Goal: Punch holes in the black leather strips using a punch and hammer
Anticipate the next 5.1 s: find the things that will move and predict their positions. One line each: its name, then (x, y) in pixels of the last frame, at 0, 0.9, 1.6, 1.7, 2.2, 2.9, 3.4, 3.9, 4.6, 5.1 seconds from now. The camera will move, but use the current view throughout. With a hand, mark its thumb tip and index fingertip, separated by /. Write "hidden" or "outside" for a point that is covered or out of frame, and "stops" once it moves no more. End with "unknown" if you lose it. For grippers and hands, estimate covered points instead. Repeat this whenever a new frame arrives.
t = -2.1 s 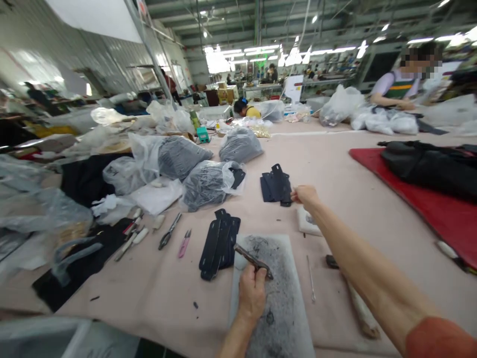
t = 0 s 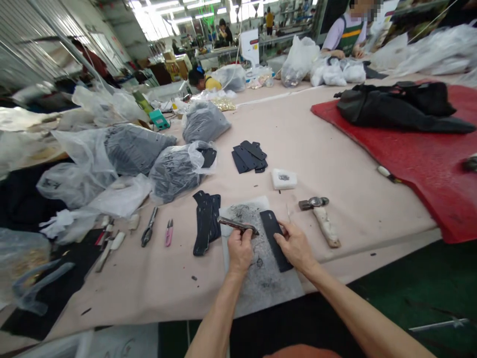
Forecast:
metal hole punch: (238, 226) (255, 212) (261, 209) (265, 208) (267, 206) (270, 204) (269, 204) (270, 205) (267, 206) (236, 203)
hammer with wrapped handle: (323, 219) (323, 219) (323, 219) (323, 219) (319, 216) (341, 164) (364, 114) (417, 71) (329, 214) (329, 214)
left hand: (249, 228)/(251, 226) (266, 216)/(268, 214) (268, 214)/(271, 213) (269, 214)/(272, 213) (269, 215)/(271, 216) (268, 216)/(271, 216) (269, 216)/(272, 216) (268, 217)/(272, 216) (268, 216)/(271, 215) (246, 209)/(247, 210)
right hand: (278, 233)/(276, 222) (279, 236)/(277, 226) (280, 236)/(276, 226) (279, 237)/(276, 227) (323, 230)/(326, 220) (341, 190)/(344, 155) (356, 171)/(372, 108) (357, 177)/(370, 110) (296, 224)/(296, 214) (278, 233)/(282, 235)

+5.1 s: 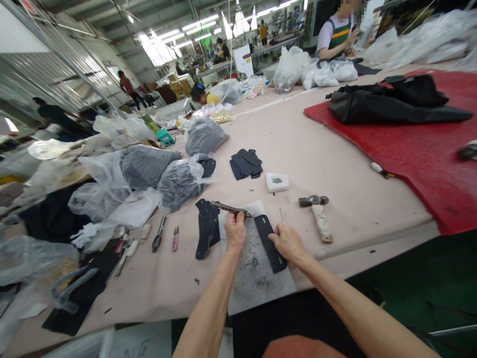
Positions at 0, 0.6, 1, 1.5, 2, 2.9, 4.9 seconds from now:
metal hole punch: (231, 209) (243, 223) (251, 227) (249, 225) (250, 225) (263, 223) (266, 218)
hammer with wrapped handle: (319, 216) (319, 216) (319, 216) (319, 216) (319, 216) (319, 216) (352, 78)
black leather strip: (270, 243) (261, 217) (261, 217) (262, 215) (262, 214) (263, 212) (258, 213)
left hand: (241, 214)/(243, 214) (253, 230)/(256, 227) (259, 231)/(263, 228) (261, 230)/(264, 226) (262, 229)/(265, 225) (266, 229)/(270, 227) (266, 230)/(269, 231)
right hand: (273, 235)/(276, 236) (266, 211)/(267, 215) (276, 236)/(271, 227) (275, 237)/(270, 225) (275, 237)/(269, 228) (275, 237)/(270, 231) (335, 186)/(365, 106)

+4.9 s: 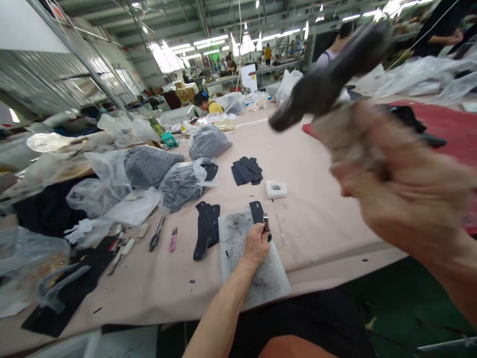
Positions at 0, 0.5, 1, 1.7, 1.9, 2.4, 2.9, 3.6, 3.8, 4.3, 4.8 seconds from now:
metal hole punch: (266, 224) (266, 226) (260, 229) (232, 236) (227, 234) (233, 235) (242, 232) (244, 234) (243, 234) (246, 234) (247, 236)
hammer with wrapped handle: (343, 114) (311, 221) (311, 225) stops
left hand: (265, 235)/(268, 236) (266, 235)/(268, 236) (265, 235)/(268, 232) (242, 239)/(245, 237) (239, 237)/(242, 236) (242, 239)/(246, 241) (255, 238)/(256, 240) (256, 237)/(255, 242) (256, 239)/(255, 243) (258, 237)/(259, 243) (260, 242)/(262, 241)
right hand: (331, 189)/(351, 133) (318, 226)/(313, 212) (268, 228)/(268, 228) (271, 229)/(273, 230) (265, 226)/(271, 228) (262, 225)/(269, 227) (263, 241)/(265, 234) (270, 244)/(265, 246) (265, 247)/(265, 245) (268, 238)/(271, 243) (272, 241)/(272, 244)

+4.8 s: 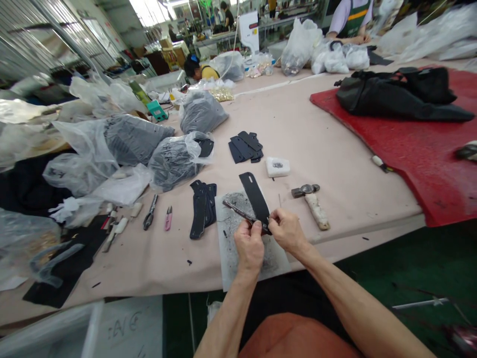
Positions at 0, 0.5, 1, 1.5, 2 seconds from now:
metal hole punch: (244, 216) (241, 219) (237, 223) (235, 229) (239, 237)
black leather strip: (256, 199) (263, 205) (255, 210) (254, 213) (250, 216)
left hand: (259, 222)/(261, 221) (256, 222)/(257, 225) (252, 226)/(251, 227) (248, 230)/(250, 230) (240, 234)/(240, 247)
right hand: (272, 221)/(271, 224) (271, 226)/(275, 228) (267, 227)/(269, 232) (261, 234)/(265, 236) (266, 224)/(264, 227)

